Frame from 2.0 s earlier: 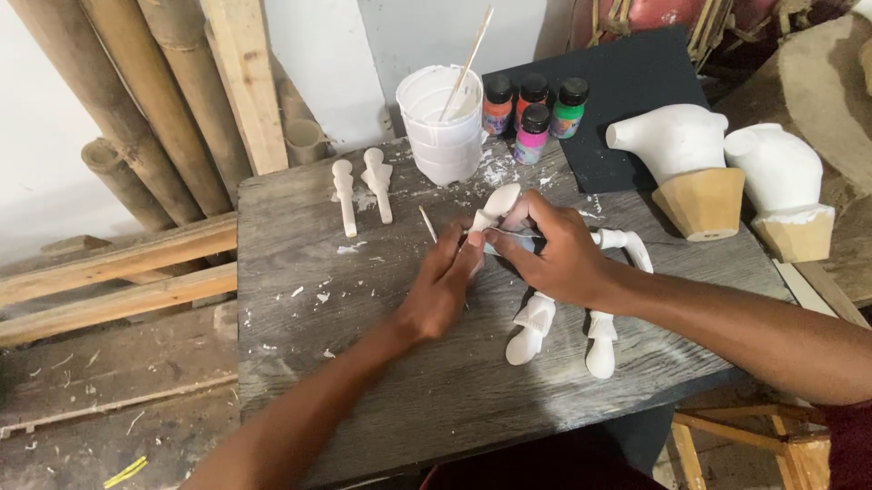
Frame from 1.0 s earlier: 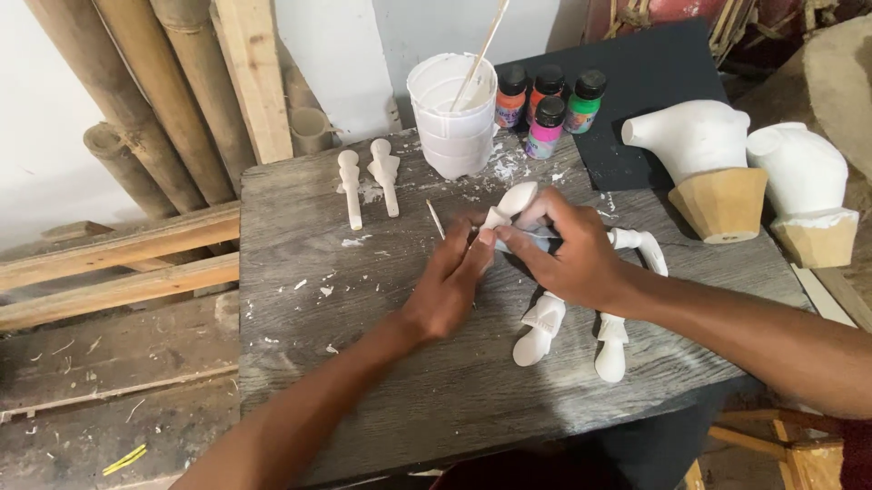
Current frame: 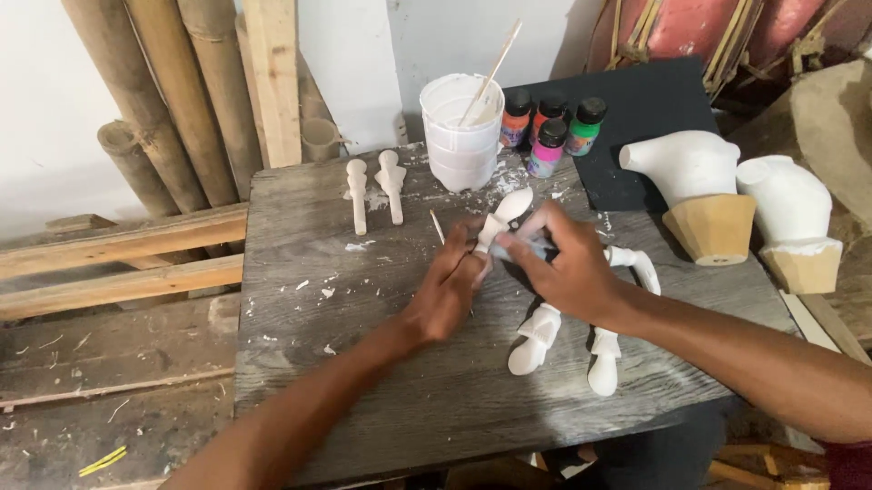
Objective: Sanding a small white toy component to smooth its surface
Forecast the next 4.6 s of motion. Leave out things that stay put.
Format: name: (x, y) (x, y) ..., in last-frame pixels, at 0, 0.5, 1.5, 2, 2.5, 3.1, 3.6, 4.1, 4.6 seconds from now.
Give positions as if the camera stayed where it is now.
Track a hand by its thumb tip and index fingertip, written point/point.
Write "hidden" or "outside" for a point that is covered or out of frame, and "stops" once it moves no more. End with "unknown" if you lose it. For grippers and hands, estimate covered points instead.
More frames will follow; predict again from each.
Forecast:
white carved puppet arm piece: (493, 229) (496, 224) (493, 220) (507, 229) (495, 240) (478, 227) (486, 235) (507, 248) (504, 253)
folded gray sandpaper: (529, 246) (533, 241) (545, 250) (576, 228) (563, 224) (557, 221) (557, 232) (565, 230) (538, 261)
left hand: (479, 258)/(496, 227) (485, 253)/(499, 217) (482, 242)/(482, 222) (498, 247)/(481, 234) (508, 242)/(498, 230) (468, 234)/(493, 225) (491, 248)/(490, 224) (508, 263)/(512, 239) (512, 269)/(515, 246)
right hand: (502, 241)/(524, 242) (502, 233)/(524, 234) (519, 239)/(539, 243) (552, 214)/(569, 211) (545, 209)/(554, 209) (545, 209)/(541, 210) (531, 230)/(541, 221) (541, 220)/(555, 219) (513, 253)/(519, 243)

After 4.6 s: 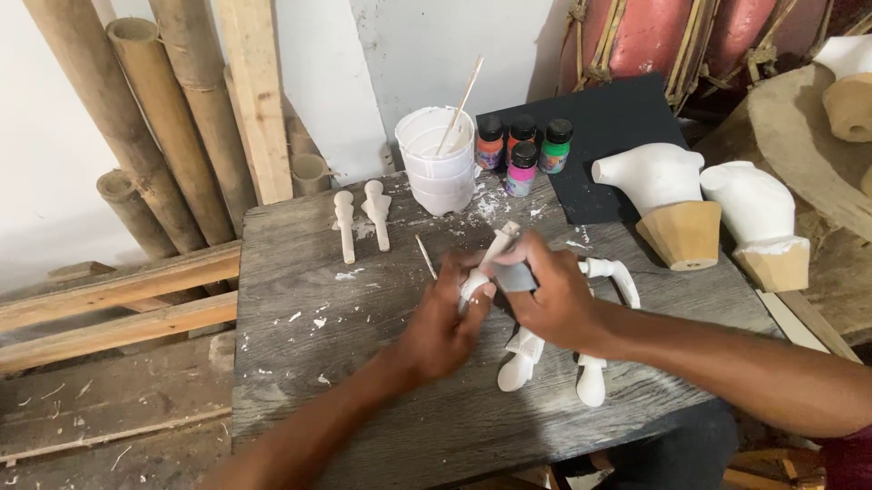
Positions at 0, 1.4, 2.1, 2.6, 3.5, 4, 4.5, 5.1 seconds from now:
folded gray sandpaper: (514, 276) (520, 255) (513, 268) (536, 238) (523, 248) (512, 267) (514, 254) (519, 249)
right hand: (490, 270)/(494, 260) (498, 262)/(510, 254) (488, 263)/(491, 253) (515, 238)/(521, 233) (498, 246)/(513, 240) (487, 263)/(488, 253) (492, 253)/(496, 247) (491, 249)/(499, 243)

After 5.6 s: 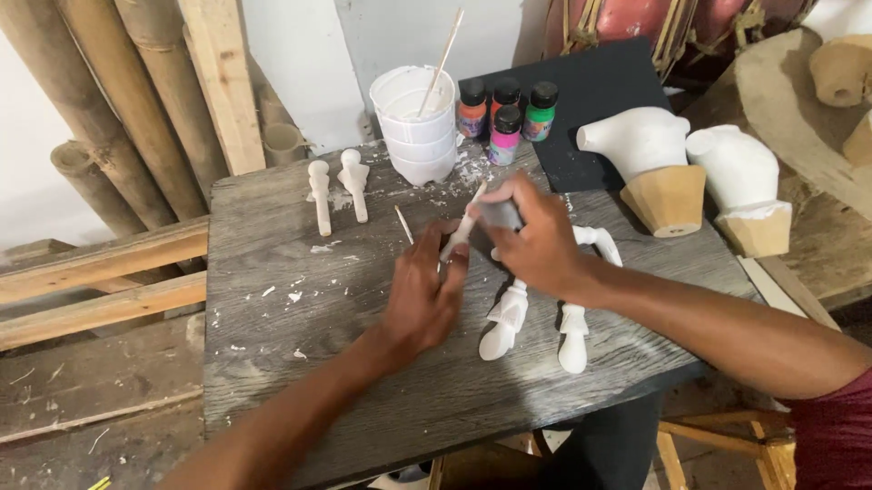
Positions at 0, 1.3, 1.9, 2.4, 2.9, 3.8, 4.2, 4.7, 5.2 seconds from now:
folded gray sandpaper: (500, 214) (503, 216) (487, 236) (500, 214) (480, 252) (491, 235) (496, 227) (505, 208) (501, 220)
left hand: (462, 248)/(467, 233) (460, 254)/(472, 233) (459, 267)/(471, 237) (458, 267)/(467, 237) (456, 271)/(475, 232) (456, 265)/(477, 246) (458, 259)/(480, 247) (461, 266)/(476, 248) (465, 267)/(471, 241)
right hand: (478, 217)/(486, 210) (486, 209)/(492, 207) (466, 228)/(470, 224) (479, 204)/(490, 206) (458, 243)/(465, 238) (473, 234)/(477, 227) (480, 228)/(484, 220) (491, 208)/(496, 202) (478, 222)/(494, 219)

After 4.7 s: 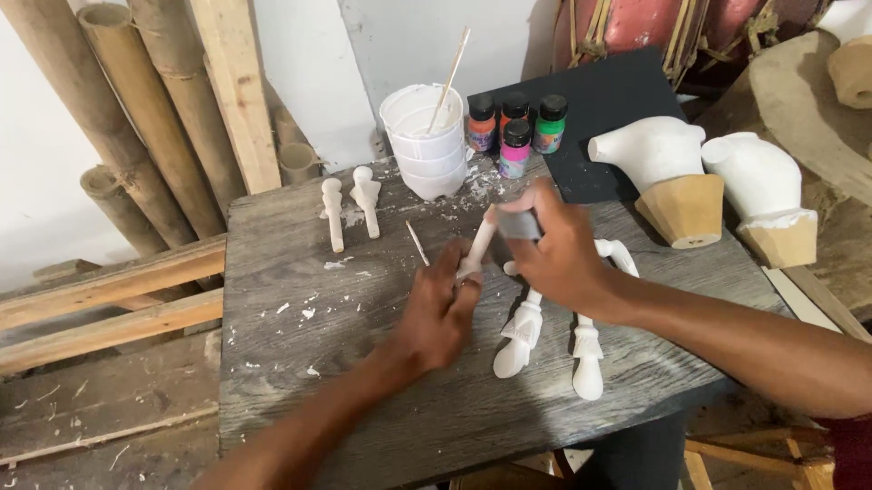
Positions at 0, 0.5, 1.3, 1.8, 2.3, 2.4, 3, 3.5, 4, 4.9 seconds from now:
folded gray sandpaper: (518, 223) (514, 235) (510, 245) (496, 266) (501, 252) (514, 225) (534, 210) (534, 211) (545, 201) (510, 248)
left hand: (475, 283)/(490, 264) (478, 284)/(484, 257) (486, 297)/(496, 264) (481, 290)/(473, 243) (479, 290)/(490, 253) (482, 289)/(490, 262) (484, 269)/(486, 273) (482, 275)/(494, 273) (482, 262)/(490, 277) (485, 270)/(499, 252)
right hand: (504, 224)/(508, 217) (491, 238)/(507, 235) (498, 253)/(496, 236) (477, 272)/(485, 257) (482, 257)/(492, 250) (493, 230)/(503, 224) (507, 203)/(503, 221) (503, 213)/(505, 216) (514, 202)/(526, 204) (481, 247)/(499, 256)

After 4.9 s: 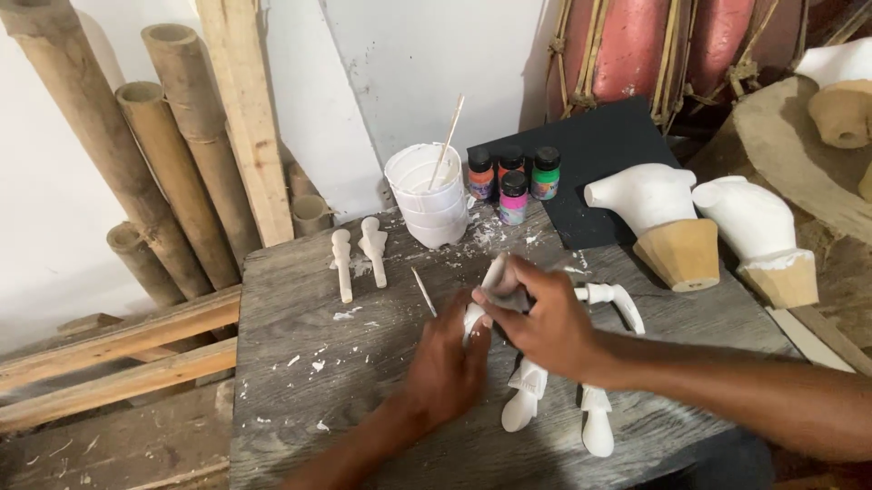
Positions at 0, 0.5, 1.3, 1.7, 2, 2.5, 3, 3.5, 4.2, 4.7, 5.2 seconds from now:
folded gray sandpaper: (508, 294) (515, 276) (530, 264) (536, 256) (525, 267) (513, 294) (525, 274) (508, 296) (541, 228) (523, 261) (525, 263)
left hand: (484, 316)/(498, 298) (484, 313)/(497, 301) (487, 321)/(492, 314) (486, 320)/(491, 311) (483, 321)/(479, 298) (484, 321)/(495, 302) (483, 319)/(490, 295) (487, 313)/(499, 296) (488, 318)/(490, 302) (484, 304)/(490, 309) (471, 285)/(484, 329)
right hand: (480, 293)/(498, 302) (487, 282)/(501, 287) (498, 267)/(522, 278) (500, 264)/(536, 278) (495, 272)/(534, 281) (483, 293)/(500, 311) (493, 281)/(505, 286) (476, 302)/(492, 307) (516, 229)/(539, 242) (496, 265)/(493, 270) (494, 257)/(487, 266)

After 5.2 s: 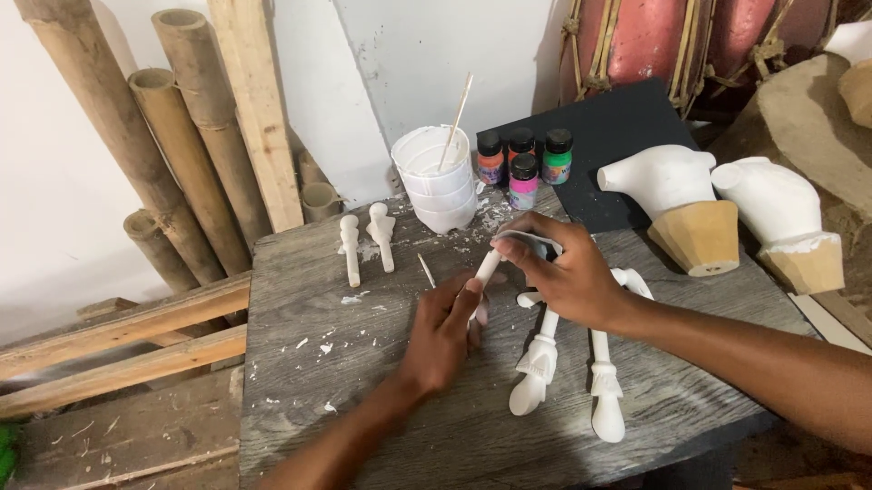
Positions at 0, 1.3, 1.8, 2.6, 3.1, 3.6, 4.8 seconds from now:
folded gray sandpaper: (533, 244) (510, 280) (530, 243) (508, 282) (523, 247) (506, 275) (541, 222)
left hand: (477, 267)/(490, 312) (487, 287)/(492, 276) (475, 295)/(483, 285) (483, 295)/(491, 281) (479, 305)/(487, 286) (483, 295)/(492, 283) (487, 288)/(495, 286)
right hand: (500, 238)/(493, 248) (469, 288)/(498, 289) (493, 228)/(527, 246) (469, 286)/(500, 290) (491, 245)/(526, 253) (463, 281)/(498, 286) (506, 216)/(507, 221)

